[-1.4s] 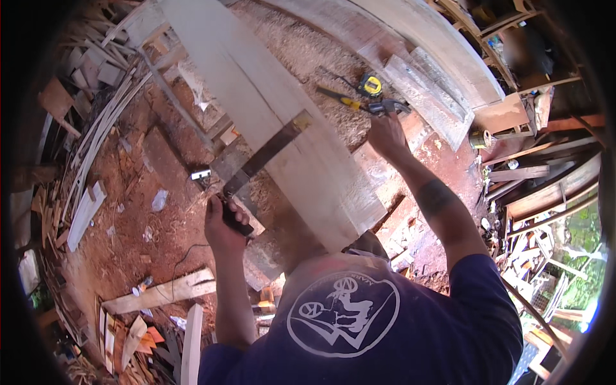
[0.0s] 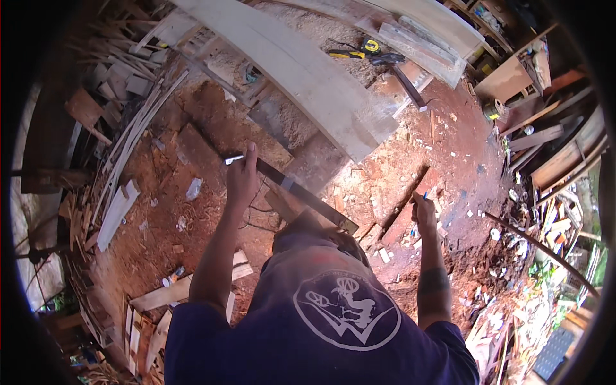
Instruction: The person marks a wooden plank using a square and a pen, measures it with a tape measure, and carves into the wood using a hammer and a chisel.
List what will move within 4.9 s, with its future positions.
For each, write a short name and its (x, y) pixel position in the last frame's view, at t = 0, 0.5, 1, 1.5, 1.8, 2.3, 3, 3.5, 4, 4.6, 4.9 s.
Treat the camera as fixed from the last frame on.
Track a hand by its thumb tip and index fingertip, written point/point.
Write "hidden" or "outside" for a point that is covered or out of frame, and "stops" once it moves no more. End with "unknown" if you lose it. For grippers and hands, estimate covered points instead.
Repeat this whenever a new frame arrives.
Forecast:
long pale wooden plank: (289, 69) (279, 61) (274, 74) (290, 63) (301, 49) (297, 36) (317, 43) stops
metal try square with black handle: (287, 184) (272, 129) (230, 87) (243, 94) (313, 90) (317, 82) (336, 25) (377, 94) (388, 97) stops
blue ballpoint pen: (421, 207) (375, 158) (346, 173) (386, 135) (399, 127) (421, 112) (350, 105) (365, 127) (364, 134) (359, 130) (358, 131)
left hand: (252, 144)/(252, 174) (278, 90)/(273, 107) (262, 83)/(253, 105) (281, 62)/(278, 80) (306, 48)/(301, 58) (315, 38)/(302, 43) outside (328, 107)/(352, 101) (336, 101)/(368, 104) stops
right hand: (415, 191)/(413, 201) (371, 145)/(380, 146) (342, 164)/(358, 158) (372, 141)/(370, 156) (396, 132)/(398, 140) (409, 101)/(411, 122) (351, 80)/(326, 84) (366, 103)/(349, 110) (359, 107)/(375, 125) (360, 105)/(356, 107) (359, 105)/(354, 107)

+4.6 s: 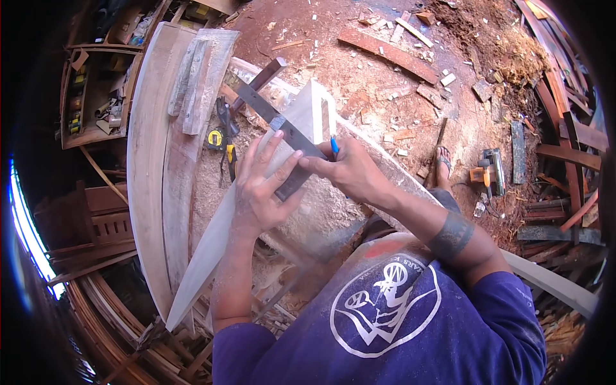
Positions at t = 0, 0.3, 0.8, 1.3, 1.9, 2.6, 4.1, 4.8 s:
long pale wooden plank: (229, 214) (229, 214) (229, 214) (229, 214) (229, 214) (229, 214) (240, 209) (289, 223)
metal try square with black handle: (279, 124) (279, 124) (280, 123) (281, 122) (279, 123) (281, 122) (202, 257) (289, 238)
blue ballpoint pen: (335, 149) (335, 150) (390, 137) (376, 87) (358, 120) (347, 140) (312, 71) (416, 124)
left hand: (296, 190)/(300, 151) (298, 189)/(302, 153) (296, 189)/(304, 153) (296, 189)/(302, 152) (295, 190)/(302, 154) (296, 189)/(303, 154) (237, 253)/(232, 268) (311, 262)/(297, 264)
right hand: (304, 163)/(306, 164) (304, 163)/(307, 165) (382, 98)/(358, 117) (360, 93)/(350, 85) (319, 126)/(320, 126) (319, 137)/(332, 135) (292, 92)/(309, 91) (408, 136)/(412, 126)

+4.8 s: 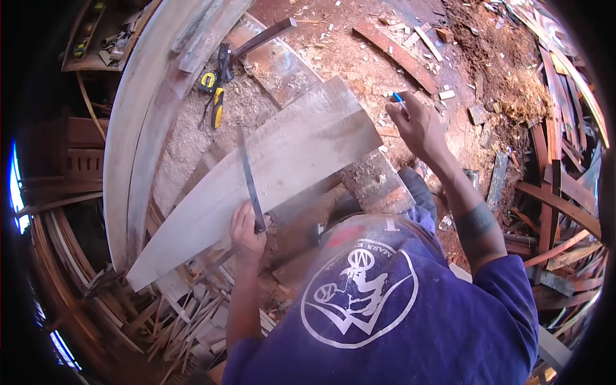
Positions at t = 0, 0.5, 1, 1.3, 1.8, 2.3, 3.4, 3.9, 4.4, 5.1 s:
metal try square with black handle: (251, 188) (318, 143) (326, 136) (326, 134) (328, 136) (328, 135) (323, 122) (329, 136) (333, 139) (329, 131)
blue ballpoint pen: (400, 103) (391, 165) (363, 164) (365, 166) (367, 165) (408, 152) (335, 119) (336, 116) (360, 156) (350, 139)
left hand: (267, 216)/(253, 216) (324, 188)/(322, 154) (325, 189)/(338, 154) (324, 190)/(339, 158) unknown
right hand: (390, 111)/(396, 105) (380, 167)/(381, 167) (346, 172)/(343, 180) (347, 171)/(343, 178) (349, 170)/(346, 179) (395, 139)/(380, 143) (327, 116)/(330, 111) (340, 132)/(349, 137) (348, 149)/(346, 145) (340, 135)/(337, 130)

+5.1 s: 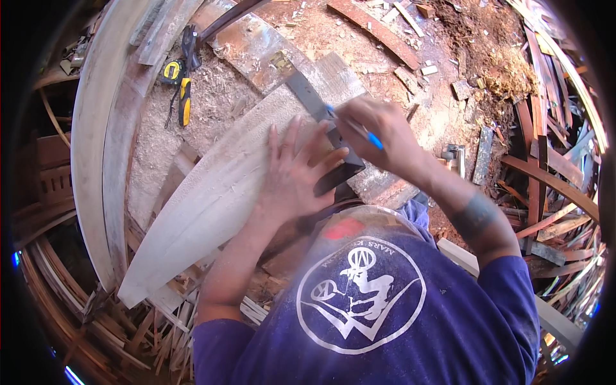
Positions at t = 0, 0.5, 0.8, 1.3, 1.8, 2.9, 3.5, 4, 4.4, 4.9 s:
metal try square with black handle: (324, 117) (336, 127) (342, 126) (325, 147) (497, 160) (475, 42) (488, 45) (464, 45) (461, 42) (360, 92)
blue ballpoint pen: (356, 128) (288, 37) (395, 189) (493, 97) (470, 99) (431, 59) (455, 49) (453, 48) (450, 47) (371, 68)
left hand: (332, 188)/(349, 151) (329, 188)/(348, 150) (333, 183)/(348, 148) (314, 193)/(307, 170) (387, 168)/(397, 185) (399, 126)/(390, 140) (435, 130)/(426, 143) (425, 110)/(416, 125) (407, 118)/(395, 129) (309, 146)/(293, 158)
right hand: (344, 124)/(340, 118) (295, 57)/(307, 62) (384, 178)/(388, 176) (490, 103)/(488, 109) (470, 109)/(463, 103) (453, 69)/(450, 72) (474, 54)/(468, 60) (473, 54)/(467, 61) (467, 52)/(461, 58) (395, 78)/(392, 87)

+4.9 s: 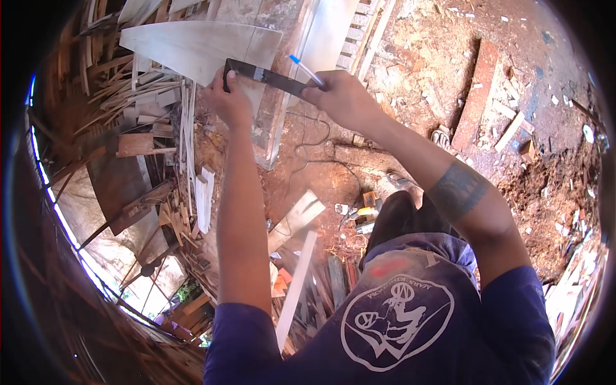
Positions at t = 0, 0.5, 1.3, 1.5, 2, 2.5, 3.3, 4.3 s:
long pale wooden plank: (207, 53) (192, 54) (171, 26) (220, 56) stops
metal try square with black handle: (259, 74) (224, 70) hidden hidden hidden hidden hidden hidden
blue ballpoint pen: (307, 70) (340, 55) (375, 8) outside outside (358, 91) hidden hidden
yellow and black tape measure: outside outside outside outside outside (372, 138) (261, 142) (256, 147)
left hand: (233, 71)/(225, 68) (228, 77)/(212, 75) (233, 8)/(221, 6) outside outside (387, 133)/(358, 107) (262, 135)/(258, 136) (250, 131)/(249, 137)
right hand: (304, 94)/(311, 98) (323, 76)/(327, 86) (373, 13)/(388, 19) outside/(418, 6) outside (378, 116)/(378, 112) (280, 36)/(278, 33) (280, 34)/(275, 31)

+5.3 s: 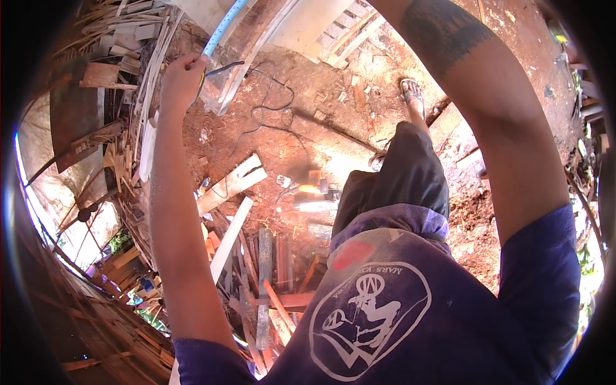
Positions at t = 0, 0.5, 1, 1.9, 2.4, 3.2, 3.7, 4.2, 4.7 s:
yellow and black tape measure: (197, 79) (205, 69) (208, 68) (212, 62) hidden hidden hidden hidden hidden
left hand: (204, 57)/(201, 61) (213, 42)/(212, 50) (216, 44)/(213, 49) (213, 47)/(208, 55) (212, 45)/(206, 50) stops

